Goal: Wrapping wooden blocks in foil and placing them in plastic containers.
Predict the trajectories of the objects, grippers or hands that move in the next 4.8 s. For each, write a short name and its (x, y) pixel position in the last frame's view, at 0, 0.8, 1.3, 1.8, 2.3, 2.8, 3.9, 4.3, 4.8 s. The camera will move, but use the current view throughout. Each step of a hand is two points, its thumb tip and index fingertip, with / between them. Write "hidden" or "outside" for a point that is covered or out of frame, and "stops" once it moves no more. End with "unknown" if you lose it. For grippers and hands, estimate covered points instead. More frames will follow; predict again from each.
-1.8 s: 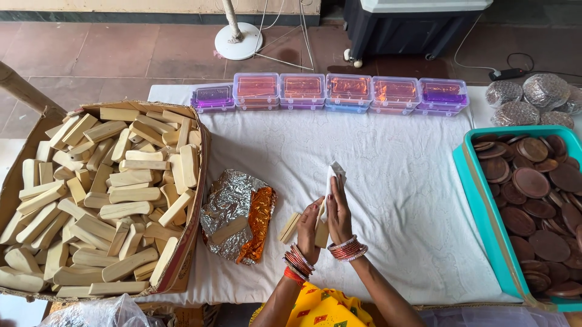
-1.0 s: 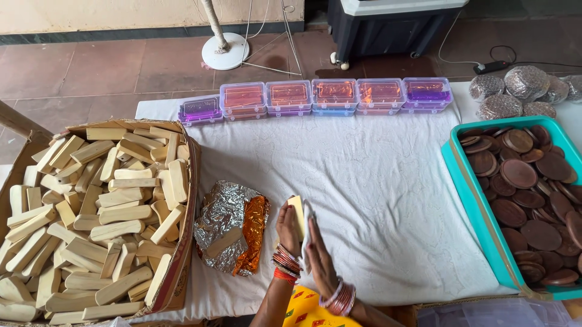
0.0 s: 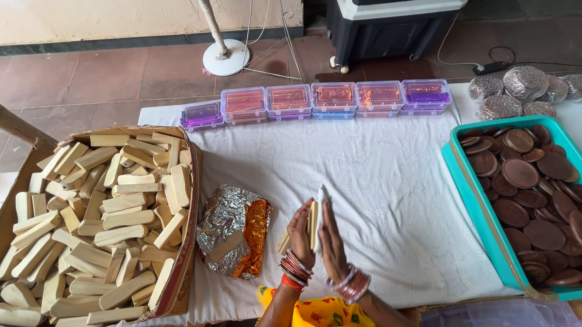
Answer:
pale wooden block: (313, 224) (309, 215) (302, 213) (301, 211) (309, 221) (317, 225) (316, 223) (324, 235) (311, 225)
small white wiping cloth: (321, 211) (317, 213) (309, 224) (308, 226) (317, 218) (325, 208) (323, 204) (333, 192) (319, 198)
left hand: (305, 213)/(312, 203) (303, 217)/(310, 201) (289, 210)/(297, 190) (285, 211)/(298, 191) (296, 216)/(307, 198) (303, 218)/(315, 200) (298, 215)/(314, 198) (303, 221)/(322, 204) (294, 213)/(313, 198)
right hand: (324, 228)/(327, 204) (316, 238)/(316, 212) (313, 245)/(312, 218) (310, 252)/(312, 223) (322, 241)/(323, 214) (328, 230)/(332, 206) (325, 224)/(330, 200) (332, 213)/(334, 188) (317, 225)/(320, 198)

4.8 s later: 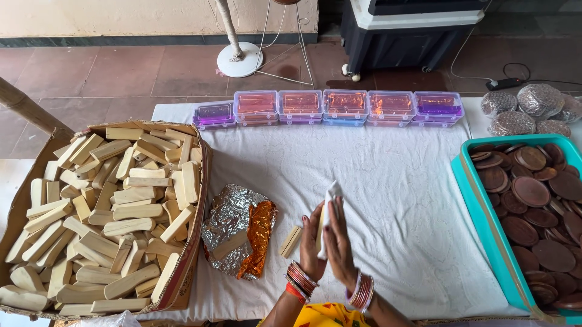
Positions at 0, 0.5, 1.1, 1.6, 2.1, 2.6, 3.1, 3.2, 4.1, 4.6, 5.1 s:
pale wooden block: (320, 229) (320, 225) (320, 220) (316, 221) (321, 212) (331, 236) (341, 243) (329, 230) (324, 232) (308, 220) (313, 220)
small white wiping cloth: (330, 203) (324, 215) (324, 222) (319, 243) (324, 238) (341, 213) (348, 195) (340, 209) (334, 219) (316, 243) (320, 241)
left hand: (304, 217)/(323, 203) (300, 222)/(321, 208) (300, 218)/(318, 197) (302, 216)/(315, 198) (319, 218)/(319, 199) (327, 229)/(329, 209) (335, 232)/(337, 213) (325, 225)/(325, 206) (325, 230)/(321, 212) (304, 217)/(301, 198) (309, 220)/(307, 200)
right hand: (327, 229)/(331, 203) (317, 247)/(318, 221) (321, 238)/(328, 210) (321, 257)/(334, 228) (324, 256)/(336, 226) (345, 228)/(351, 203) (352, 213)/(356, 193) (346, 226)/(348, 204) (342, 234)/(340, 215) (328, 245)/(325, 224) (326, 247)/(328, 222)

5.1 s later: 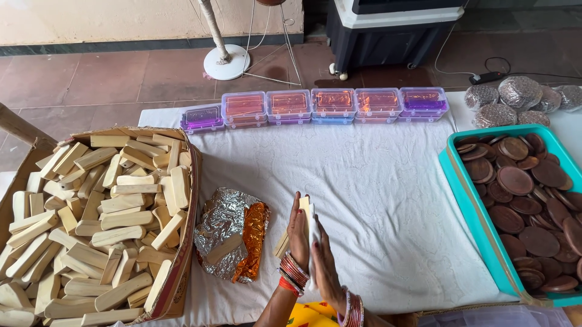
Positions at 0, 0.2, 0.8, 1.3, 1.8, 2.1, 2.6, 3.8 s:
pale wooden block: (306, 215) (324, 231) (325, 227) (318, 215) (317, 210) (327, 229) (330, 233) (332, 231)
small white wiping cloth: (313, 236) (331, 203) (331, 199) (325, 220) (322, 222) (335, 184) (338, 188) (344, 186)
left hand: (302, 215)/(300, 195) (320, 223)/(320, 204) (321, 225)/(322, 205) (307, 213)/(315, 193) (308, 211)/(313, 191) (313, 217)/(324, 199) (307, 220)/(326, 204) (337, 228)/(331, 205)
right hand: (319, 241)/(321, 217) (336, 214)/(337, 195) (335, 212)/(337, 191) (323, 232)/(333, 208) (319, 232)/(330, 209) (329, 199)/(341, 176) (336, 197)/(343, 177) (346, 200)/(347, 180)

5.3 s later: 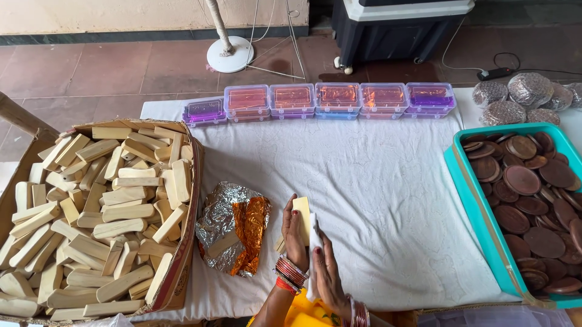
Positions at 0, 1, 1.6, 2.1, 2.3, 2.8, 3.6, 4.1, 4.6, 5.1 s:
pale wooden block: (302, 219) (323, 227) (319, 224) (328, 233) (308, 206) (314, 224) (317, 211) (309, 205) (321, 217) (333, 228)
small white wiping cloth: (314, 243) (329, 195) (325, 202) (332, 191) (311, 235) (319, 204) (319, 218) (309, 229) (316, 215) (341, 195)
left hand: (297, 213)/(296, 196) (316, 219)/(319, 201) (312, 217)/(314, 197) (324, 226)/(325, 205) (301, 212)/(304, 190) (306, 218)/(312, 196) (312, 217)/(312, 192) (304, 215)/(309, 194) (309, 215)/(310, 191) (329, 223)/(328, 202)
right hand: (322, 246)/(319, 225) (338, 210)/(337, 189) (333, 217)/(331, 196) (337, 207)/(337, 187) (319, 243)/(319, 219) (324, 221)/(327, 199) (325, 232)/(329, 207) (319, 240)/(321, 214) (327, 233)/(328, 208) (344, 213)/(349, 193)

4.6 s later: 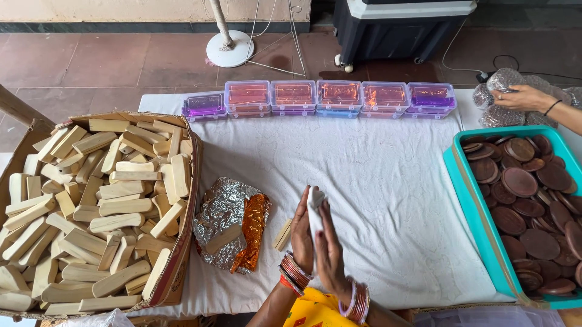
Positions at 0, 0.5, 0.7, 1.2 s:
pale wooden block: (320, 215) (331, 227) (315, 207) (311, 215)
small white wiping cloth: (315, 213) (340, 194) (322, 229) (320, 224)
left hand: (308, 213)/(309, 189) (328, 222)/(326, 200) (316, 213)/(309, 191) (308, 214)/(305, 196)
right hand: (325, 232)/(326, 207) (342, 212)/(348, 192) (330, 235)/(331, 211) (330, 234)/(331, 213)

